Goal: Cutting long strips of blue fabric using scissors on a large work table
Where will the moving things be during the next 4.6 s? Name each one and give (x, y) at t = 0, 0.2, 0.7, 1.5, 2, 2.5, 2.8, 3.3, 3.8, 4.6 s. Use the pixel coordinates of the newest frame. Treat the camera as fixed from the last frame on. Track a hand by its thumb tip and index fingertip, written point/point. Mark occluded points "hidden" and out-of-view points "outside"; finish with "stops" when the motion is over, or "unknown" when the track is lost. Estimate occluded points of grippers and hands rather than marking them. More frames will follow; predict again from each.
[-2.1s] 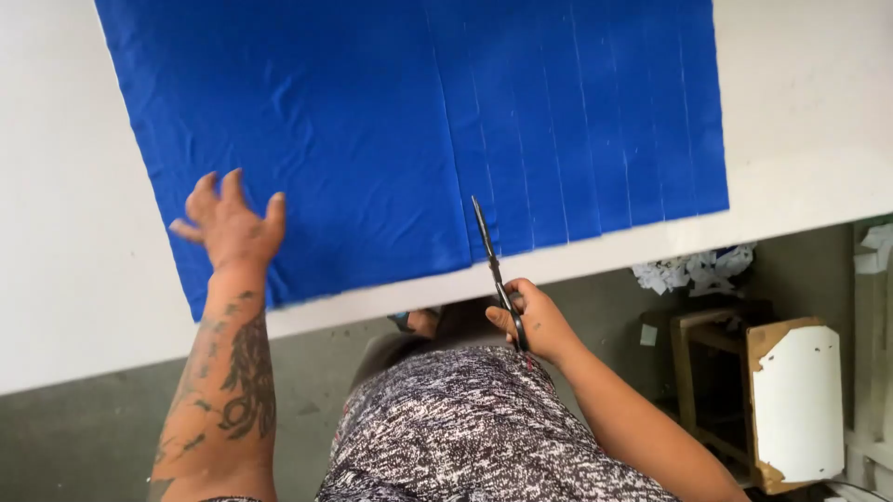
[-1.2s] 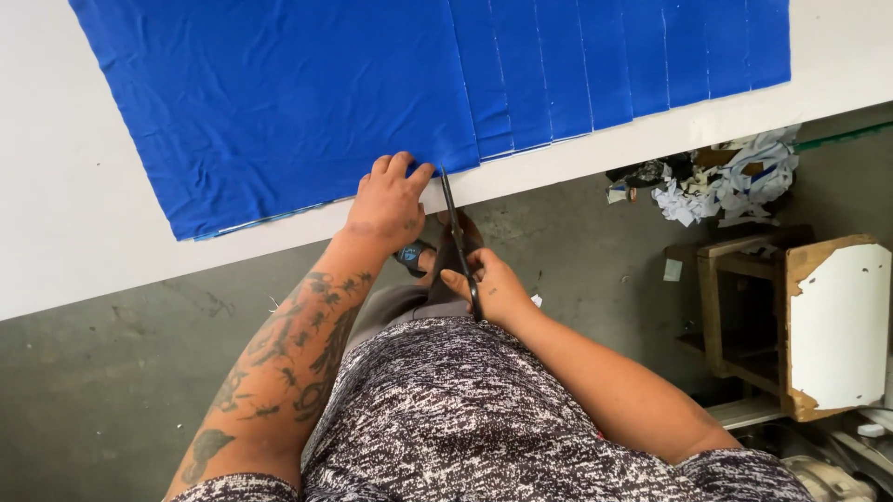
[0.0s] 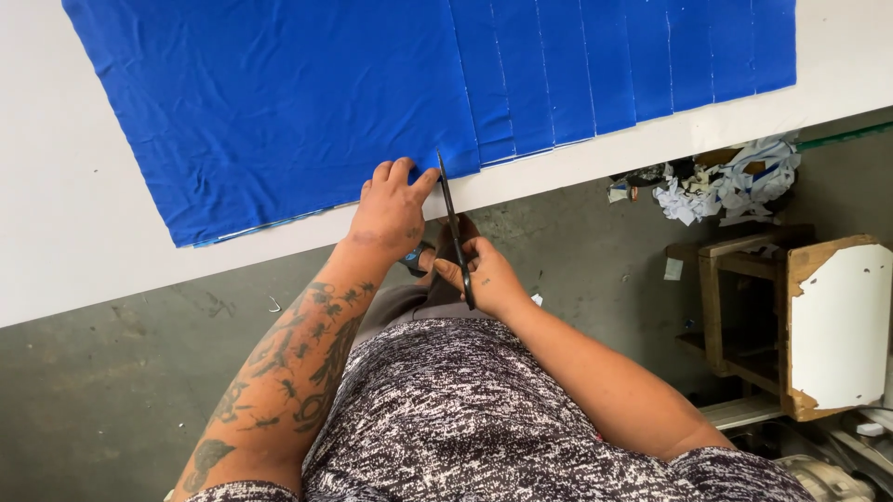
large black scissors: (453, 227) (455, 227) (452, 207) (443, 177) (437, 146) (434, 134) (432, 122) (423, 88) (418, 57) (410, 22)
left hand: (414, 210)/(432, 175) (414, 209)/(433, 176) (413, 209)/(429, 174) (413, 221)/(425, 194) (415, 229)/(423, 189) (417, 230)/(425, 187) (417, 227)/(426, 184) (413, 221)/(426, 185) (331, 65)/(325, 26) (328, 24)/outside
right hand: (432, 262)/(458, 253) (435, 260)/(458, 254) (428, 239)/(455, 234) (420, 207)/(446, 210) (413, 175)/(440, 183) (407, 159)/(437, 169) (410, 148)/(436, 158) (394, 107)/(427, 126) (390, 76)/(424, 100) (381, 47)/(419, 71)

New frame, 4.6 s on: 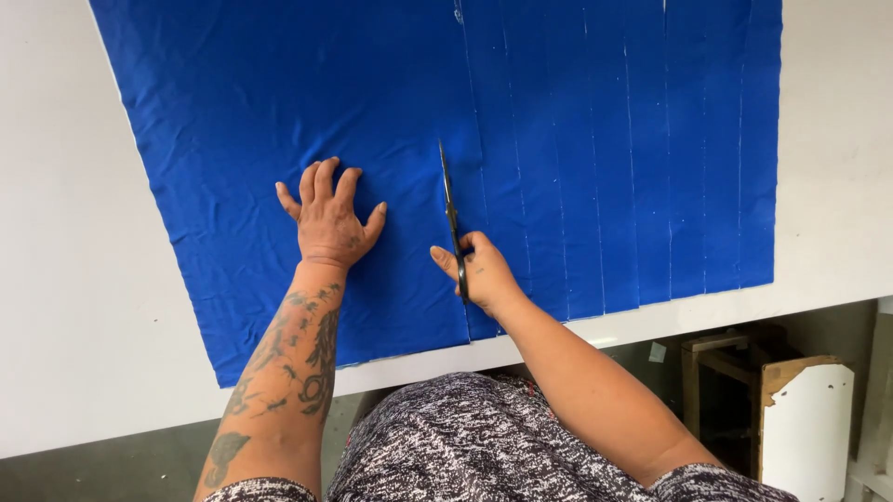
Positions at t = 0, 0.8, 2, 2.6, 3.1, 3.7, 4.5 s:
large black scissors: (452, 219) (449, 192) (438, 127) (434, 96) (425, 59) (415, 21) outside
right hand: (427, 248)/(454, 250) (425, 219)/(451, 225) (411, 149)/(439, 165) (406, 116)/(435, 134) (398, 73)/(427, 102) (387, 28)/(418, 69) (384, 1)/(415, 36)

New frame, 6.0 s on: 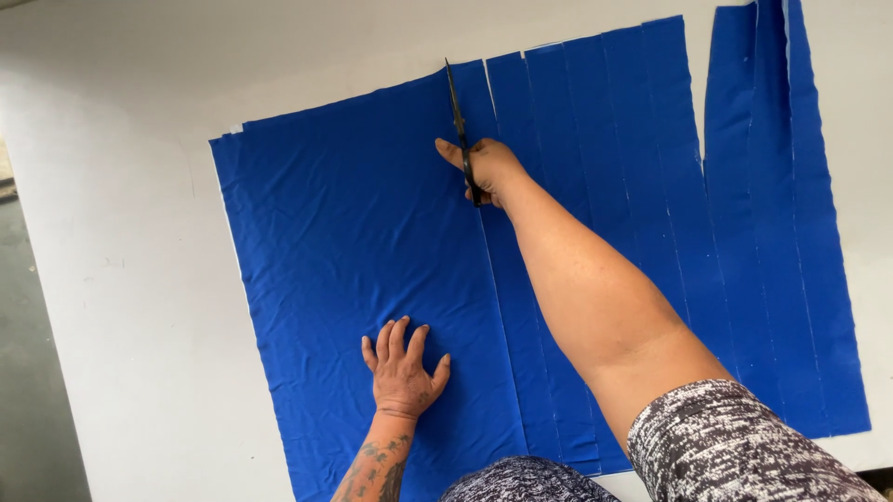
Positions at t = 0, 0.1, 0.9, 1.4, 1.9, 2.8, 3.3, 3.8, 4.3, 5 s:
large black scissors: (462, 132) (461, 131) (527, 378) outside outside outside outside outside outside outside
left hand: (447, 356)/(425, 329) (447, 356)/(425, 329) (442, 353)/(426, 320) (467, 462)/(454, 437) (462, 499)/(455, 468) outside/(485, 467) outside/(488, 470) outside/(488, 469) outside/(489, 471) outside/(484, 486)

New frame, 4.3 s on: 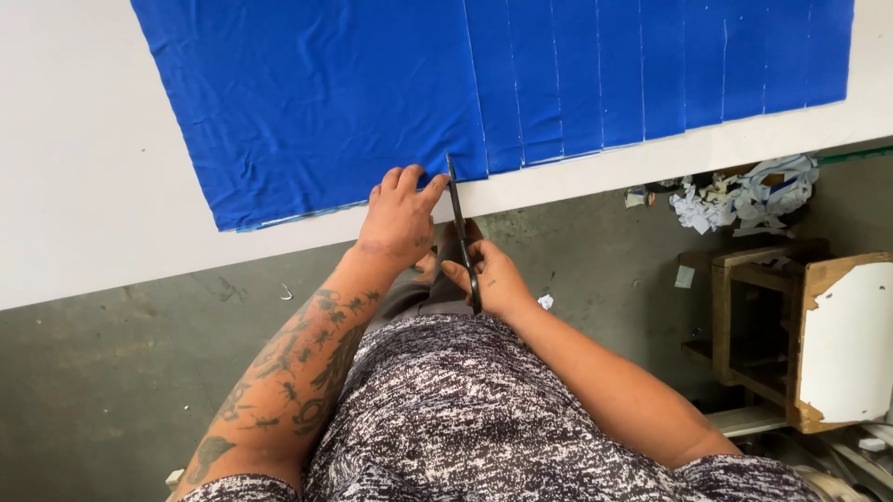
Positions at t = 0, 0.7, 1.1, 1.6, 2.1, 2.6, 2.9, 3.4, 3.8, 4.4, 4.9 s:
large black scissors: (460, 230) (457, 206) (455, 181) (447, 152) (443, 129) (442, 118) (443, 102) (435, 69) (432, 49) (426, 3) outside
left hand: (425, 217)/(441, 179) (419, 222)/(436, 198) (420, 229)/(432, 207) (420, 234)/(431, 211) (421, 231)/(430, 215) (273, 132)/(265, 96) (180, 93)/(148, 63) (171, 58)/(132, 41) (159, 42)/(121, 30) (151, 32)/(120, 27) (149, 36)/(118, 25)
right hand: (441, 263)/(461, 259) (434, 233)/(456, 236) (430, 213)/(452, 218) (418, 179)/(446, 188) (417, 154)/(445, 169) (415, 138)/(444, 153) (418, 134)/(444, 144) (412, 97)/(438, 114) (406, 74)/(433, 93) (399, 29)/(426, 54) outside/(420, 21)

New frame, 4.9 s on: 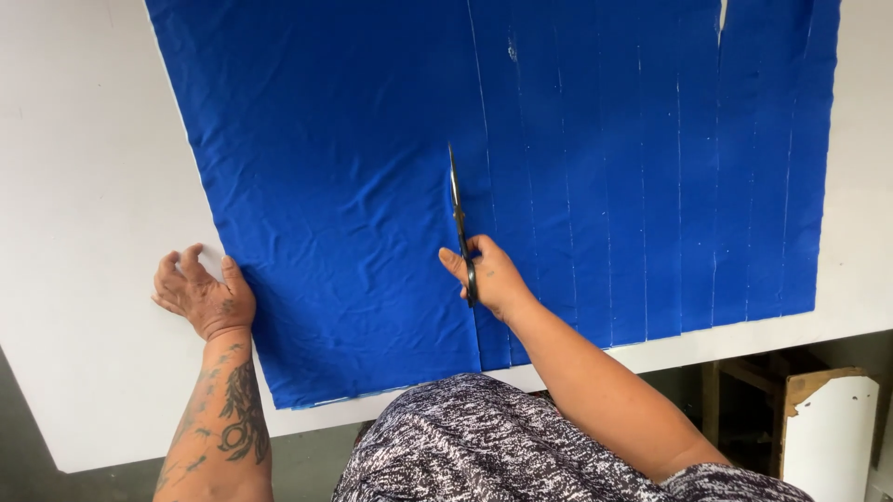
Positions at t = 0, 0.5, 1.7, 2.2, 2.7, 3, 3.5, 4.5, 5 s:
large black scissors: (460, 223) (458, 206) (450, 151) (445, 121) (438, 89) (436, 84) (432, 55) (422, 4) outside
right hand: (440, 252)/(458, 255) (437, 232)/(458, 237) (424, 171)/(449, 184) (419, 143)/(444, 158) (412, 104)/(437, 129) (407, 97)/(435, 122) (405, 72)/(433, 94) (393, 10)/(423, 43) outside/(416, 22)

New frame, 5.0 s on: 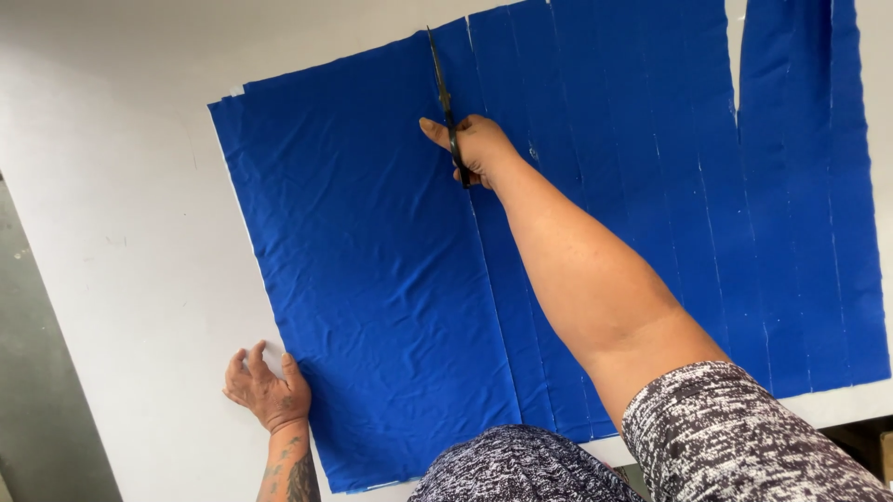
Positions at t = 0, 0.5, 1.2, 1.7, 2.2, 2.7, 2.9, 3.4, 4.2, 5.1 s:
large black scissors: (448, 109) (448, 103) (520, 402) outside outside (502, 501) (501, 499) (505, 501) (501, 482) (488, 440)
left hand: (285, 356)/(262, 344) (286, 355)/(263, 343) (287, 362)/(250, 347) (371, 477)/(360, 454) (423, 483)/(423, 451) (426, 481)/(430, 446) (426, 481)/(430, 447) (427, 482)/(431, 449) (428, 487)/(433, 453) (464, 484)/(470, 446)
right hand: (417, 117)/(446, 138) (417, 106)/(447, 125) (506, 453)/(525, 417) outside outside outside outside outside outside/(501, 497) (469, 481)/(491, 460)

